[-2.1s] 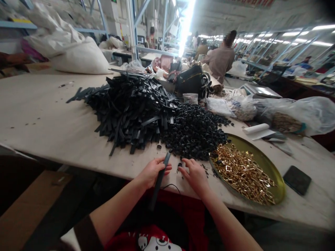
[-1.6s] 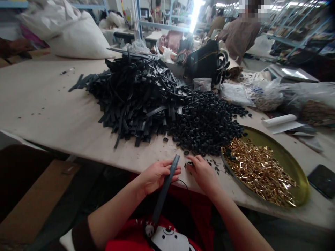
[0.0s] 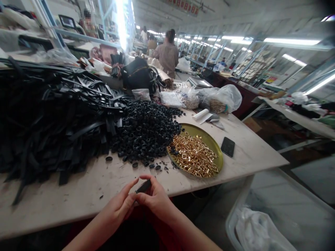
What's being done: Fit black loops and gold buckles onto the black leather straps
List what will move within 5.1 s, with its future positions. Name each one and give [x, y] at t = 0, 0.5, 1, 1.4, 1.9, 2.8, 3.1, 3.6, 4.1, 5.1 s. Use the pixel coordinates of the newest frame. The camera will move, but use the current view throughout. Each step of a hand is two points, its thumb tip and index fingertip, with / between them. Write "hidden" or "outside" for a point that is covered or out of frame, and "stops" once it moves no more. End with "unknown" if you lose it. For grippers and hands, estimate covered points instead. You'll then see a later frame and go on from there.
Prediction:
black leather strap: [142, 188] [139, 185] [130, 191] [128, 188] [133, 197] [133, 209] [141, 191] [135, 183] [136, 196] [136, 193]
small black loop: [139, 191] [132, 194] [123, 198] [121, 196] hidden hidden hidden hidden hidden hidden
small black loop: [158, 167] [158, 167] [158, 167] [158, 167] [158, 167] [158, 167] [158, 167] [158, 169] [146, 187] [147, 192]
gold buckle: hidden hidden hidden [133, 193] [133, 194] [126, 208] [138, 191] hidden hidden hidden
left hand: [136, 194]/[138, 182] [138, 190]/[139, 196] [135, 193]/[135, 196] [130, 192]/[133, 196] [134, 201]/[135, 202] [136, 212]/[126, 225] [142, 196]/[137, 205] [140, 184]/[140, 191] [141, 196]/[141, 206] [136, 194]/[135, 185]
right hand: [139, 193]/[142, 178] [179, 154]/[178, 157] [133, 198]/[131, 191] [133, 195]/[134, 187] [134, 197]/[137, 195] [132, 209]/[137, 210] [139, 191]/[144, 194] [156, 172]/[155, 173] [145, 189]/[148, 189] [139, 190]/[135, 191]

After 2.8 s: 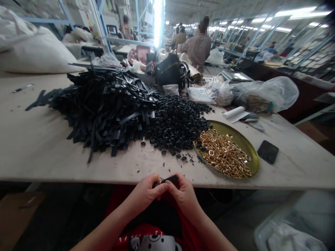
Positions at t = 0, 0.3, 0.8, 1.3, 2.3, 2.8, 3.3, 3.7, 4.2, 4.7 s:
black leather strap: [165, 181] [172, 170] [166, 164] [168, 173] [168, 172] [161, 177] [169, 184] [168, 176] [170, 173] [168, 175]
small black loop: hidden hidden hidden hidden hidden [166, 176] [170, 184] [170, 176] [171, 173] [169, 175]
small black loop: [184, 158] [184, 158] [183, 158] [174, 170] [174, 173] hidden hidden hidden hidden hidden
gold buckle: [161, 180] [170, 170] hidden hidden hidden [176, 169] [180, 177] [179, 171] [182, 169] [180, 171]
left hand: [169, 184]/[160, 192] [174, 173]/[169, 180] [170, 165]/[170, 171] [172, 174]/[171, 182] [168, 172]/[166, 166] [166, 178]/[166, 179] [173, 190]/[176, 189] [172, 181]/[174, 179] [172, 177]/[175, 172] [171, 180]/[172, 175]
right hand: [165, 181]/[168, 184] [171, 169]/[174, 174] [183, 159]/[182, 160] [177, 168]/[178, 170] [171, 168]/[167, 170] [168, 170]/[172, 173] [174, 176]/[173, 176] [174, 170]/[173, 170] [175, 168]/[175, 168] [174, 171]/[172, 172]

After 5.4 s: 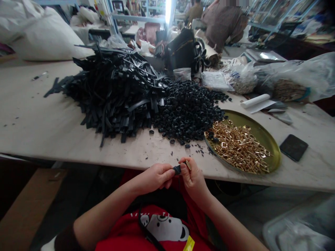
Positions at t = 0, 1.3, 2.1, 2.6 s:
black leather strap: [176, 169] [179, 170] [161, 148] [160, 150]
small black loop: [178, 169] [181, 170] [172, 147] [170, 149]
gold buckle: [187, 165] hidden [179, 148] [178, 149]
left hand: [177, 171]/[172, 183] [182, 174]/[176, 183] [172, 151]/[167, 146] [140, 207]/[145, 211]
right hand: [182, 164]/[180, 164] [186, 166]/[183, 166] [184, 160]/[185, 153] [183, 194]/[181, 193]

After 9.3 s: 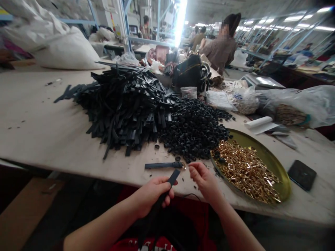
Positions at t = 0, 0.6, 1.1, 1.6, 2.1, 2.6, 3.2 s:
black leather strap: [161, 199] [163, 196] [174, 185] [167, 206] [178, 194] [185, 195] hidden
small black loop: hidden [195, 167] [189, 177] [186, 183] [181, 192] [188, 195] hidden
round green tray of gold buckles: [250, 167] [250, 167] [250, 167] [250, 167] [250, 167] [250, 167] [240, 161]
left hand: [174, 185]/[177, 185] [174, 180]/[178, 178] [180, 182]/[180, 190] [179, 190]/[180, 199] [179, 195]/[175, 205] [187, 199]/[186, 189] unknown
right hand: [189, 169]/[188, 171] [193, 170]/[197, 171] [191, 176]/[188, 170] [188, 181]/[187, 178] [185, 192]/[180, 184] [190, 195]/[187, 192] [277, 173]/[277, 169]

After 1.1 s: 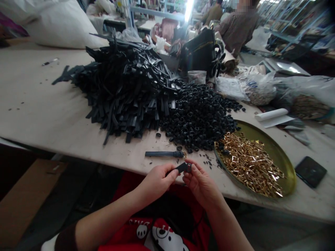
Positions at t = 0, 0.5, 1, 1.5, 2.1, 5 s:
black leather strap: [173, 174] [164, 194] [177, 182] [184, 184] hidden [186, 161]
small black loop: [188, 167] [185, 173] [179, 181] [187, 184] hidden hidden
round green tray of gold buckles: [254, 160] [254, 160] [254, 160] [254, 160] [243, 153] [255, 159]
left hand: [179, 171]/[178, 179] [178, 179]/[178, 188] [177, 183]/[173, 193] [185, 189]/[185, 178] unknown
right hand: [191, 166]/[188, 160] [188, 171]/[186, 168] [184, 181]/[179, 173] [189, 184]/[186, 182] [283, 168]/[283, 163] [182, 170]/[181, 167]

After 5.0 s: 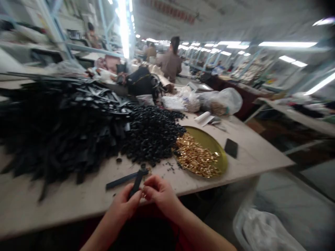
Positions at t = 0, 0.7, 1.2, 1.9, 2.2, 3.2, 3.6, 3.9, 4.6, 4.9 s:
black leather strap: [136, 185] [121, 208] [123, 212] [120, 200] [117, 202] [127, 217] [127, 211] [128, 219] [121, 216] [120, 200]
small black loop: hidden hidden [120, 220] [117, 207] [115, 210] hidden hidden hidden hidden hidden
gold buckle: [143, 193] [129, 218] [132, 209] [130, 200] [129, 203] [124, 222] [123, 217] [124, 221] hidden hidden
left hand: [135, 199]/[134, 201] [126, 216]/[129, 216] [131, 215]/[130, 216] [126, 204]/[127, 207] [126, 205]/[127, 208] [126, 225]/[127, 234] [126, 217]/[126, 225] [126, 222]/[124, 235] [126, 216]/[127, 223] [128, 201]/[128, 201]
right hand: [131, 198]/[131, 194] [130, 215]/[127, 208] [132, 207]/[134, 208] [133, 208]/[132, 197] [132, 212]/[129, 193] [129, 215]/[129, 222] [129, 209]/[129, 216] [128, 216]/[131, 216] [147, 173]/[143, 173] [143, 177]/[143, 178]

